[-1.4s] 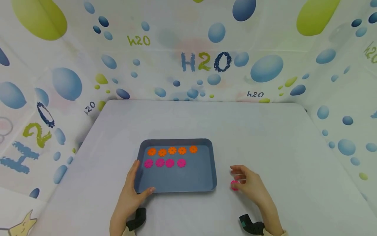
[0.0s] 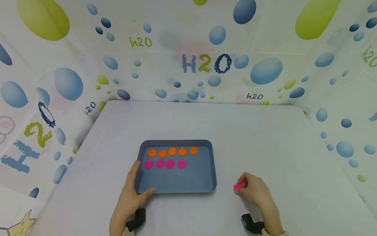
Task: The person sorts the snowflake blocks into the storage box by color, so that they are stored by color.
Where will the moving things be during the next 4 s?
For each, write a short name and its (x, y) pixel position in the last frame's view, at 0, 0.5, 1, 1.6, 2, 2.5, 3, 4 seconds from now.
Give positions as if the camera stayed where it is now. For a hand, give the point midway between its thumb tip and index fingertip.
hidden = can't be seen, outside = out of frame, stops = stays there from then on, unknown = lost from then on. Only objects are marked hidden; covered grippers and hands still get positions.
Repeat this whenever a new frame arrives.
pink snowflake block: (238, 187) (239, 189) (239, 189) (224, 161) (207, 150) (194, 151) (193, 161) hidden
right hand: (232, 188) (235, 190) (232, 189) (217, 160) (200, 146) (189, 147) (190, 160) unknown

